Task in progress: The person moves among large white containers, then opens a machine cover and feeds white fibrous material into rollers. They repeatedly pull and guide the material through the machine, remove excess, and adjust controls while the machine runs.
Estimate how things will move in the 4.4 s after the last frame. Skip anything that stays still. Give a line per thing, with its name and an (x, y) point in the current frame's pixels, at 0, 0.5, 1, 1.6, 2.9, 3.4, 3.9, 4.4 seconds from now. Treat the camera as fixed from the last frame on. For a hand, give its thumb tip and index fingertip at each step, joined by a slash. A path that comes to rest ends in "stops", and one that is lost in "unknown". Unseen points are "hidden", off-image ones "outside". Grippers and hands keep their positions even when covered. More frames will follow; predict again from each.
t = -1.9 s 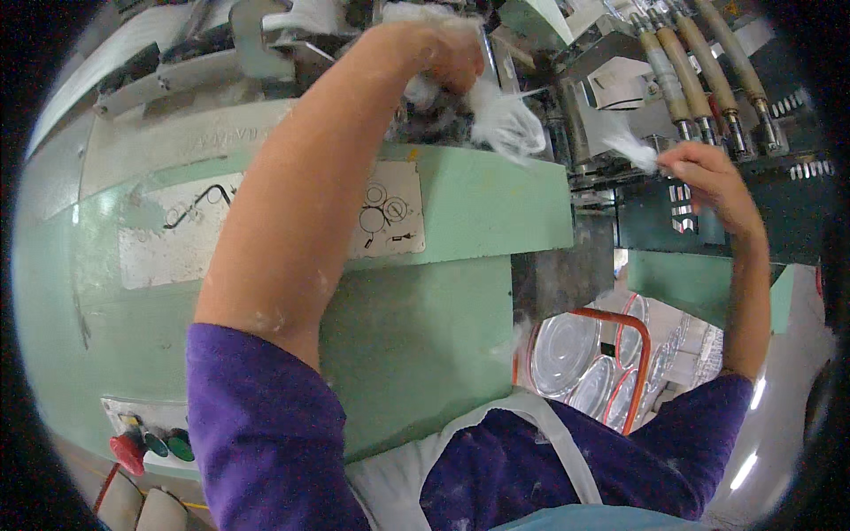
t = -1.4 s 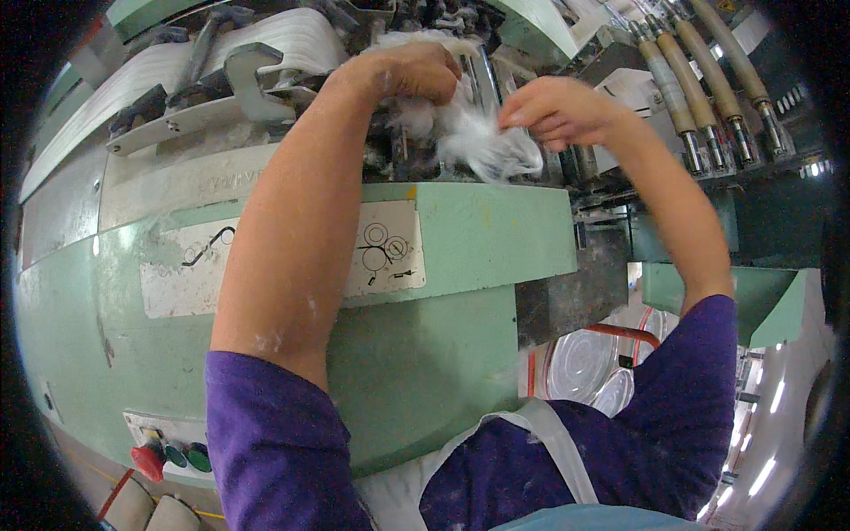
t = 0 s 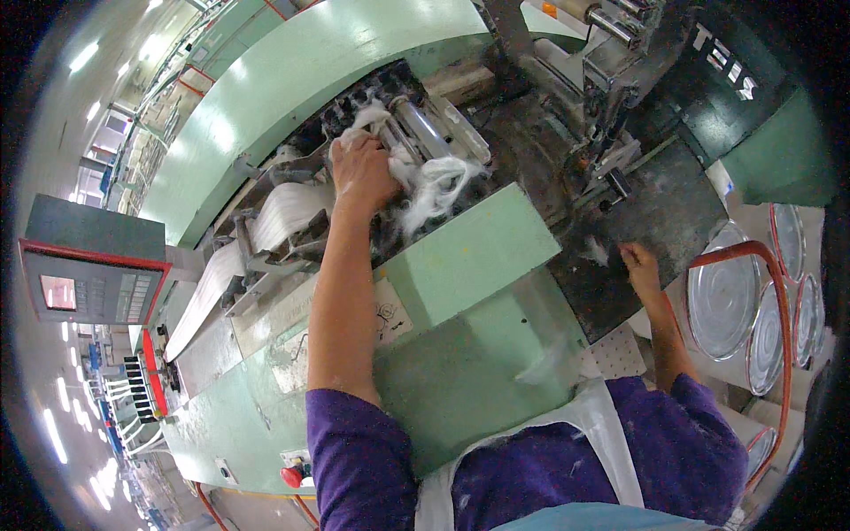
large wad of white fibre: (402, 170) (394, 171) (392, 175) (404, 168) (391, 165) (403, 178) (376, 155) (330, 154)
thin white fibre wisp: hidden hidden hidden hidden (438, 159) (652, 208) (653, 230) (653, 230)
left hand: (392, 183)/(383, 156) (374, 166)/(372, 151) (375, 169)/(373, 158) (381, 169)/(384, 151) (368, 161)/(366, 147) (397, 183)/(388, 110) (391, 169)/(381, 134) (301, 135)/(314, 125)
right hand: (623, 250)/(621, 245) (631, 247)/(630, 241) (582, 181)/(571, 171) (427, 158)/(428, 161) (445, 142)/(450, 155) (680, 219)/(678, 212) (686, 222)/(688, 210) (650, 193)/(647, 179)

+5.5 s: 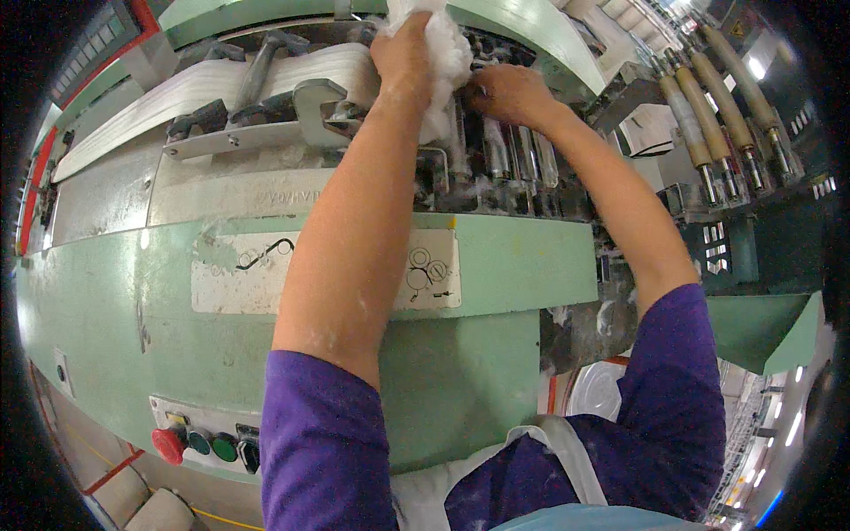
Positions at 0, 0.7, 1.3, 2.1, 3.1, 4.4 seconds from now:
large wad of white fibre: (438, 60) (438, 60) (490, 70) (608, 270) (542, 362) (605, 401)
left hand: (421, 12)/(421, 18) (422, 15)/(431, 16) (507, 14)/(517, 26) (468, 121)/(475, 84) (642, 419)/(638, 365) (426, 180)/(431, 155)
right hand: (482, 97)/(486, 87) (511, 125)/(522, 127) (527, 84)/(517, 72) (652, 258)/(639, 235) (616, 386)/(625, 364) (602, 326)/(605, 318)

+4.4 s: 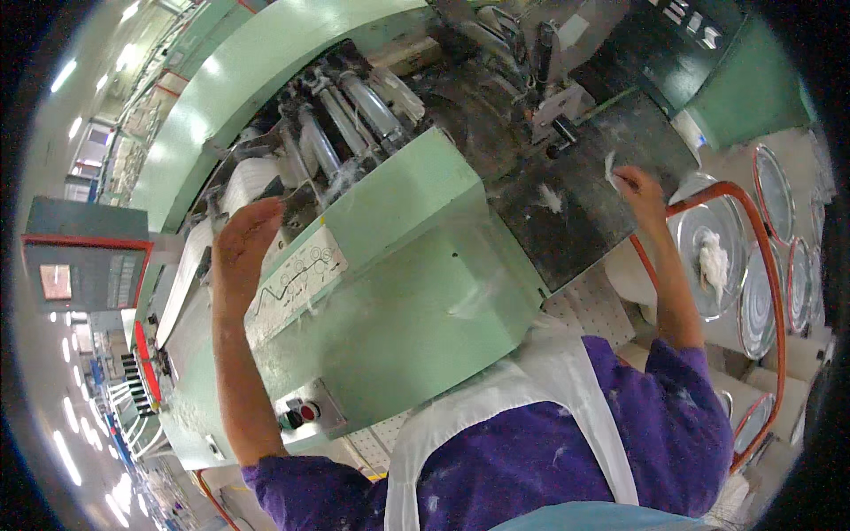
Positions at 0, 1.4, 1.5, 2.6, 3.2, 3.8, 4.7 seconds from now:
long white fibre sliver band: (250, 183) (250, 183) (250, 183) (269, 167) (185, 254) (203, 253) (215, 245)
left hand: (274, 221)/(277, 203) (266, 216)/(268, 206) (266, 216)/(268, 205) (270, 159)/(261, 153) (157, 268)/(165, 257) (163, 258)/(172, 248) (223, 280)/(221, 244)
right hand: (623, 184)/(624, 173) (583, 255)/(584, 248) (598, 262)/(598, 258) (642, 187)/(648, 183) (401, 144)/(388, 130) (544, 160)/(537, 152) (490, 170)/(469, 152)

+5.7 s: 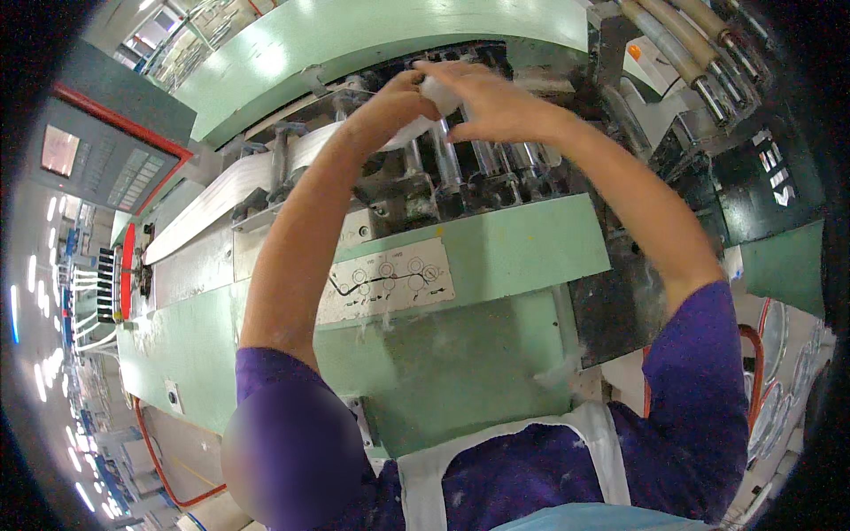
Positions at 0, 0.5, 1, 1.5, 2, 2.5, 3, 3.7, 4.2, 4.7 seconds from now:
long white fibre sliver band: (405, 122) (389, 85) (330, 141) (319, 148) (309, 150) (316, 149) (321, 144) (332, 140) (348, 137) (359, 136)
left hand: (441, 116)/(434, 86) (405, 78)/(392, 92) (395, 130)/(395, 127) (411, 119)/(412, 120) (414, 102)/(402, 91) (290, 439)/(284, 433) (320, 426)/(312, 421) (310, 434)/(308, 425) (295, 422)/(293, 416) (499, 74)/(482, 82)
right hand: (446, 116)/(420, 68) (418, 91)/(418, 91) (431, 109)/(426, 98) (428, 133)/(417, 115) (430, 126)/(426, 118) (439, 103)/(434, 97) (449, 109)/(443, 98) (473, 113)/(486, 98) (543, 93)/(558, 90) (514, 58)/(496, 37)

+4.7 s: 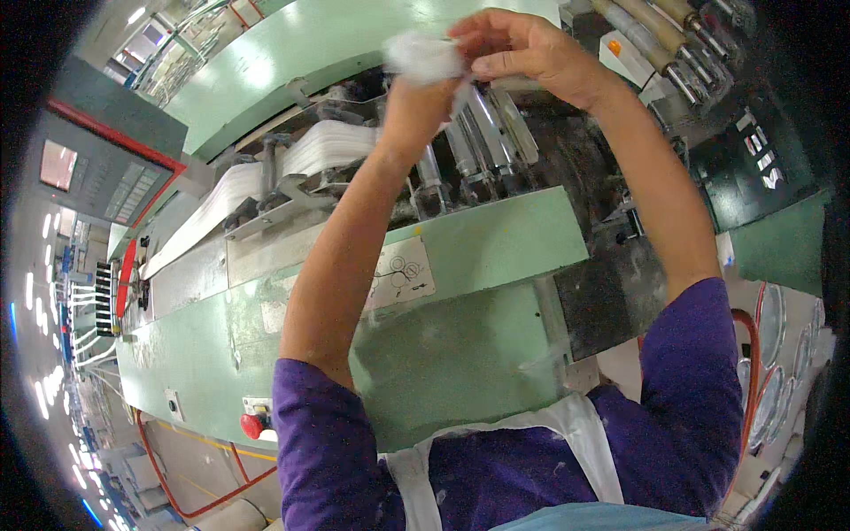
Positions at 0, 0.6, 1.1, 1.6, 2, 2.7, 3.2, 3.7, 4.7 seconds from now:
long white fibre sliver band: (339, 143) (342, 142) (331, 142) (342, 146) (347, 144) (356, 147) (337, 143) stops
left hand: (470, 77)/(455, 86) (431, 137)/(420, 143) (390, 118)/(373, 90) (461, 148)/(416, 91) (452, 148)/(411, 93) (474, 139)/(469, 105) (564, 174)/(543, 148) (535, 511)/(561, 486) (562, 469)/(560, 440)
right hand: (482, 61)/(465, 42) (453, 132)/(455, 134) (457, 120)/(441, 88) (470, 124)/(456, 108) (532, 90)/(530, 93) (650, 257)/(658, 254) (650, 284)/(654, 281) (669, 366)/(671, 359) (590, 451)/(587, 446)

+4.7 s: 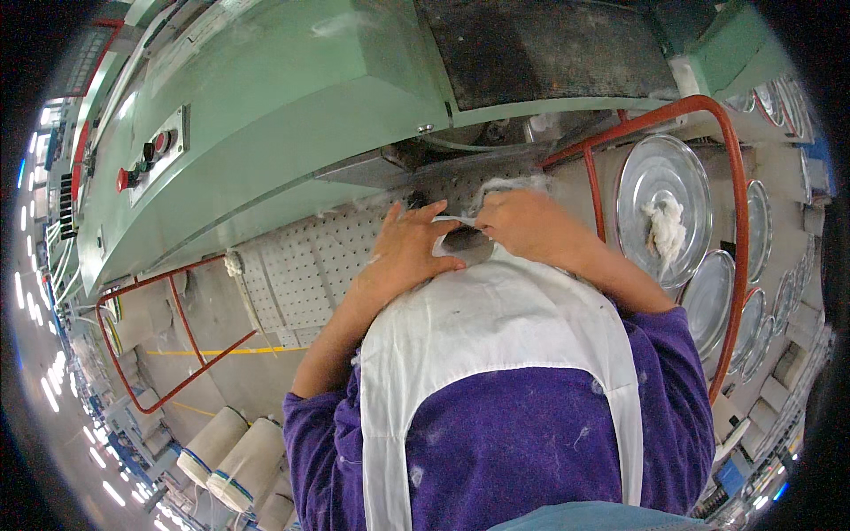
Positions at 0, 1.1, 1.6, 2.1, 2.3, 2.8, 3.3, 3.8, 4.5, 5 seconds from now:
left hand: (459, 269)/(454, 224) (153, 192)/(148, 183) (160, 189)/(158, 177) (161, 190)/(156, 177) (163, 193)/(153, 177) (172, 181)/(162, 171) (188, 178)/(159, 164) (181, 164)/(158, 159) (176, 160)/(158, 153) (176, 158)/(157, 152)

